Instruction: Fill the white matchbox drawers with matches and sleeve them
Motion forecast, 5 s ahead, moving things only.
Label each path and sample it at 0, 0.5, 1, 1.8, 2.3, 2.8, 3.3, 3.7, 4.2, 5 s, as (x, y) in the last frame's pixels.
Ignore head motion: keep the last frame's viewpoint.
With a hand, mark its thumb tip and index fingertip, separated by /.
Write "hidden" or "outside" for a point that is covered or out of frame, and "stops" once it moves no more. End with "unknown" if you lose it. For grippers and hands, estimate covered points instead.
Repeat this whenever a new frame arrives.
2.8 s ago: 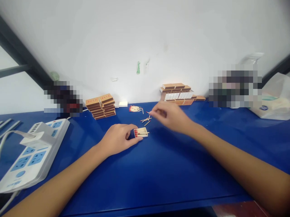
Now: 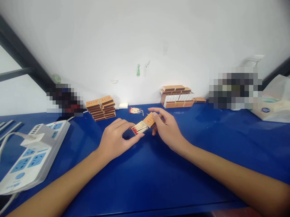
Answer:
orange-brown matchbox sleeve: (150, 119) (140, 124) (125, 110) (94, 101) stops
white matchbox drawer: (123, 105) (123, 105) (123, 105) (123, 105) (123, 105) (123, 105) (128, 108) (135, 136) stops
left hand: (142, 134)/(136, 128) (142, 134)/(135, 125) (125, 116)/(120, 108) (100, 106)/(91, 94) (137, 135)/(133, 137) (135, 136)/(127, 139) (131, 126)/(124, 124) (139, 142)/(132, 134) (138, 140)/(133, 135) (138, 140)/(134, 135)
right hand: (153, 113)/(148, 111) (144, 120)/(139, 115) (144, 125)/(142, 110) (147, 120)/(145, 117) (152, 120)/(150, 117) (132, 106)/(132, 106) (133, 111)/(133, 112) (145, 128)/(141, 124) (145, 124)/(147, 125) (149, 129)/(151, 130)

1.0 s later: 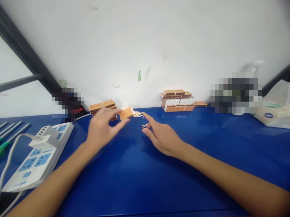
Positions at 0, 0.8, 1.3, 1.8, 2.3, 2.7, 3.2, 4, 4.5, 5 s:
orange-brown matchbox sleeve: (126, 113) (97, 104) stops
white matchbox drawer: (125, 109) (125, 109) (125, 109) (125, 109) (129, 111) (135, 139) stops
red-tipped wooden match: hidden hidden hidden hidden hidden hidden hidden hidden (150, 123) (138, 136)
left hand: (125, 119)/(121, 111) (103, 110)/(95, 98) (137, 138)/(133, 139) (135, 138)/(128, 142) (131, 129)/(125, 127) (139, 145)/(132, 137) (138, 143)/(134, 138) stops
right hand: (143, 128)/(142, 113) (147, 123)/(146, 120) (153, 123)/(151, 120) (133, 109)/(133, 109) (133, 114)/(133, 115) (145, 131)/(142, 127) (145, 127)/(147, 128) (149, 132)/(151, 133) (149, 124)/(146, 122) (140, 134)/(141, 135)

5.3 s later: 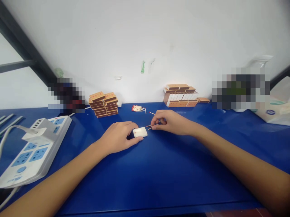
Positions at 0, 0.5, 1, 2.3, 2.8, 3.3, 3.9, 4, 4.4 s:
red-tipped wooden match: hidden hidden (151, 126) (145, 129) (141, 136) (139, 135) hidden hidden hidden
red-tipped wooden match: hidden hidden hidden hidden hidden hidden (153, 129) (153, 130) (151, 122)
right hand: (152, 128)/(153, 128) (151, 128)/(154, 129) (156, 124)/(156, 126) (147, 127)/(149, 130) (144, 133)/(145, 133) (143, 134)/(143, 136) (156, 129)/(158, 129) (154, 130)/(157, 131) (153, 123)/(150, 123)

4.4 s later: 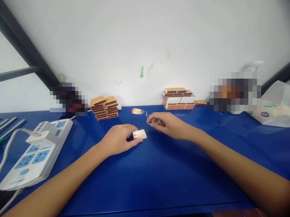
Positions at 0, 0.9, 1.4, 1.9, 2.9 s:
red-tipped wooden match: hidden hidden (153, 116) (144, 134) (142, 137)
right hand: (152, 125)/(149, 125) (148, 123)/(147, 125) (152, 123)/(155, 124) (146, 125)/(147, 128) (145, 130)/(146, 133)

